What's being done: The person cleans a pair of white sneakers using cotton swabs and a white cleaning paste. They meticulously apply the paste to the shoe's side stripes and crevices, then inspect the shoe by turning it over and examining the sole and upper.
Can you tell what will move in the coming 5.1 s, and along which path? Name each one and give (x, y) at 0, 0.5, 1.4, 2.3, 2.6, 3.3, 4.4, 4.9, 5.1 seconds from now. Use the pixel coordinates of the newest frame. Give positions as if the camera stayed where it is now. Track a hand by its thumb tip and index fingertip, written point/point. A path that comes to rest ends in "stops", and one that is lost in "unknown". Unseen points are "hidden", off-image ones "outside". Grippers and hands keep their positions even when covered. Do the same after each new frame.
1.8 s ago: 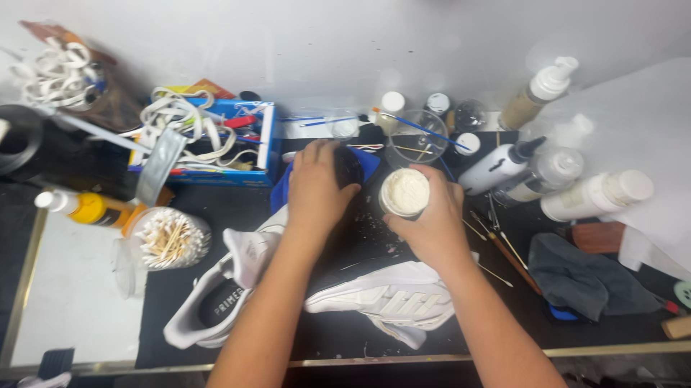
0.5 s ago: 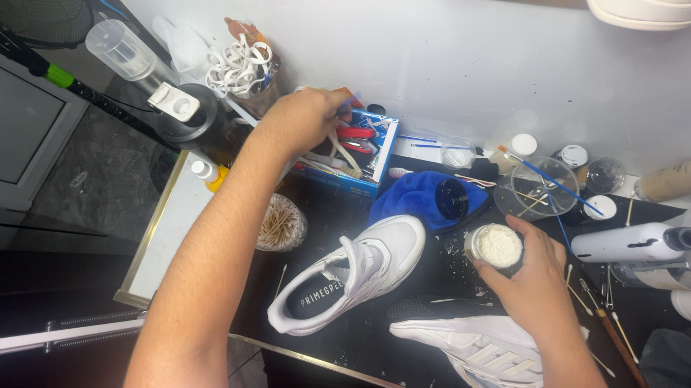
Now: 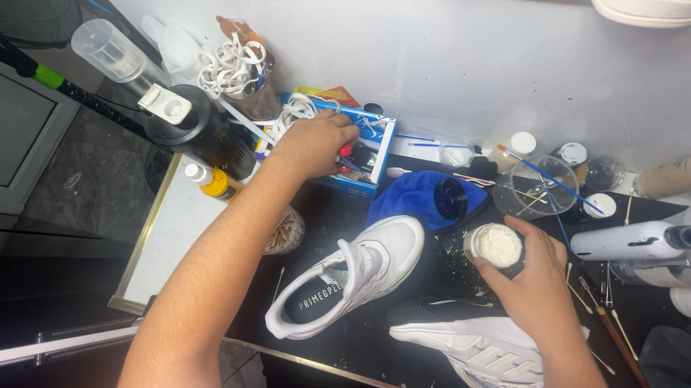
bundle of white shoelaces: (297, 121) (295, 124) (315, 135) (316, 116) (317, 135) stops
red stapler: (348, 152) (348, 152) (357, 105) (375, 145) (367, 145) stops
white sneaker with side stripes: (486, 345) (486, 345) (486, 345) (486, 345) (486, 345) (486, 345) (490, 355) (496, 355) (496, 356)
wooden cotton swab: hidden hidden hidden hidden hidden (261, 201) (566, 298) (558, 262) (530, 251)
left hand: (334, 171)/(347, 141) (333, 165)/(348, 146) (339, 129)/(342, 104) (358, 164)/(371, 132) (284, 195)/(280, 187) (258, 221)/(244, 226) (466, 350)/(451, 303) stops
right hand: (477, 264)/(510, 221) (479, 264)/(510, 222) (481, 265)/(508, 224) (529, 260)/(545, 232) (599, 305)/(604, 279) (619, 364)/(623, 351) (554, 315)/(558, 283) (566, 263)/(560, 258) (530, 253)/(535, 252)

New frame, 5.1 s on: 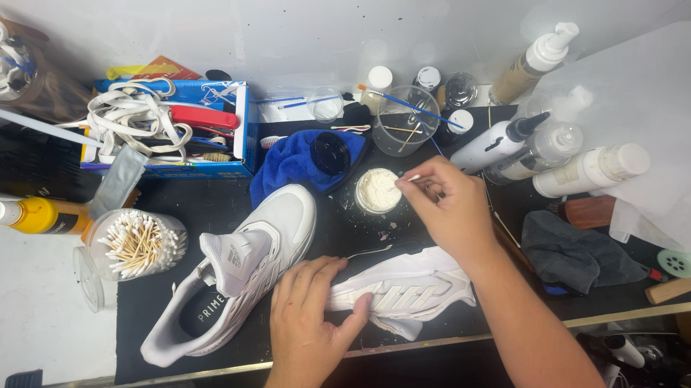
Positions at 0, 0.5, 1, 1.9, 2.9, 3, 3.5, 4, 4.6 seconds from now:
wooden cotton swab: (404, 183) (391, 187) (395, 185) (385, 289) (383, 292) (384, 291) stops
right hand: (404, 185)/(408, 182) (390, 190)/(396, 185) (394, 190)/(402, 186) (397, 294)/(404, 283) (390, 297)/(397, 289) stops

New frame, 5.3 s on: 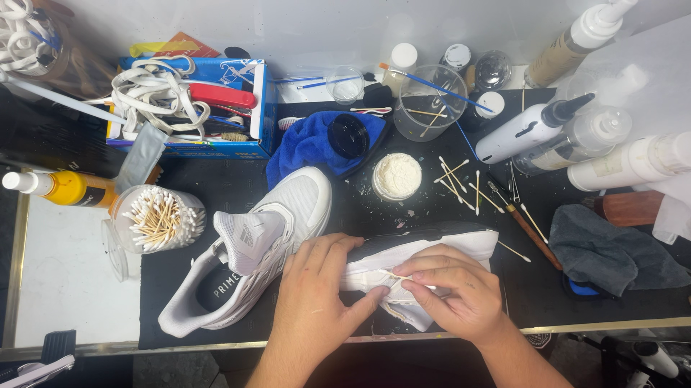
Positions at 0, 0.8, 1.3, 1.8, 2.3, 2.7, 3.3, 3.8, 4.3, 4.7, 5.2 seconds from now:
wooden cotton swab: (409, 280) (451, 265) (428, 264) (406, 269) (413, 268) (406, 268) (415, 267) (406, 268) stops
left hand: (380, 292)/(357, 242) (378, 299)/(367, 239) stops
right hand: (405, 284)/(416, 274) (449, 270)/(465, 264) (437, 270)/(445, 264) (416, 277)/(421, 267) (421, 275)/(424, 266) (417, 275)/(421, 266) (425, 272)/(428, 264) (415, 273)/(420, 265) stops

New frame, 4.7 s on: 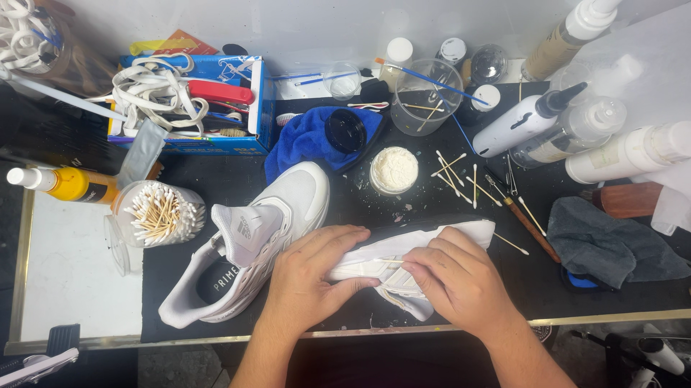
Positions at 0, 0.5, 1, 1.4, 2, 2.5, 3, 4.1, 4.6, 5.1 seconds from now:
wooden cotton swab: (397, 261) (401, 261) (415, 254) (424, 266) (400, 287) (399, 281) (398, 281) (414, 276) (404, 273) (416, 273)
right hand: (406, 266)/(412, 258) (409, 265)/(413, 258) (423, 261)/(423, 250) (416, 268)/(422, 259) (387, 278)/(394, 271) (388, 277)/(394, 270) (385, 277)/(391, 268) (402, 272)/(409, 268) (394, 272)/(400, 264) (404, 271)/(412, 265)

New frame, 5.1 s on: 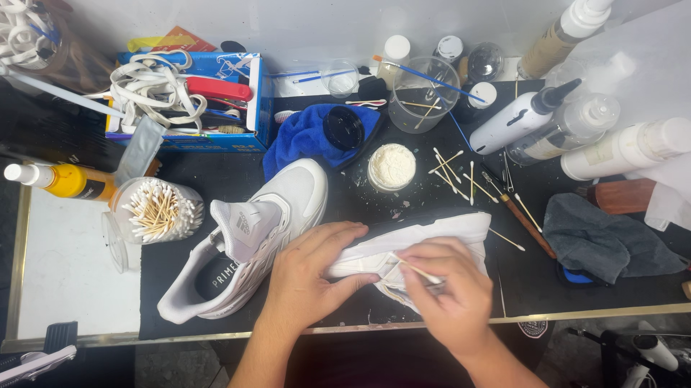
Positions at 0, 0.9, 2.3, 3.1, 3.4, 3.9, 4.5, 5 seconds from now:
wooden cotton swab: (417, 269) (444, 205) (402, 175) (389, 262) (387, 264) (389, 263) (388, 262) (430, 258)
left hand: (378, 279)/(364, 230) (375, 276)/(364, 236) (371, 276)/(361, 237) (370, 275)/(360, 236) (370, 275)/(360, 236) (369, 275)/(359, 236) (370, 275)/(360, 236) (363, 280)/(358, 238)
right hand: (405, 268)/(413, 262) (446, 211)/(449, 199) (403, 179)/(403, 176) (399, 266)/(401, 257) (397, 267)/(399, 258) (399, 266)/(400, 256) (397, 266)/(399, 258) (424, 261)/(425, 252)

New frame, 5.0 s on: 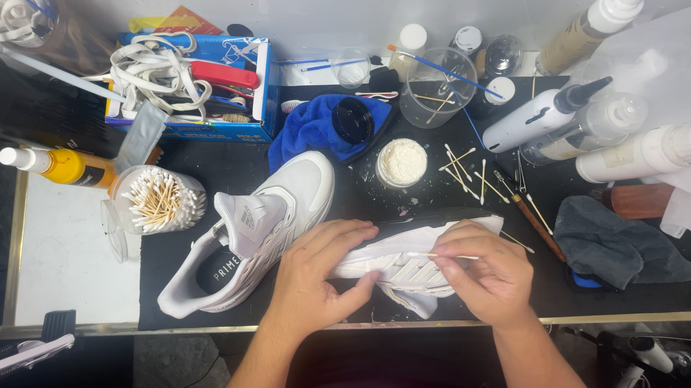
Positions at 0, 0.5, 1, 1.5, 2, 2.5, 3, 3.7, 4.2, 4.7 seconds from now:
wooden cotton swab: (445, 255) (440, 248) (431, 250) (407, 254) (407, 252) (409, 250) (412, 249) (405, 255) (425, 242) (396, 258)
right hand: (438, 258)/(441, 249) (442, 252)/(453, 242) (422, 256)/(427, 245) (404, 261)/(407, 248) (407, 259)/(410, 247) (409, 256)/(412, 245) (409, 255)/(414, 245) (403, 260)/(410, 253) (424, 257)/(426, 243) (405, 267)/(402, 255)

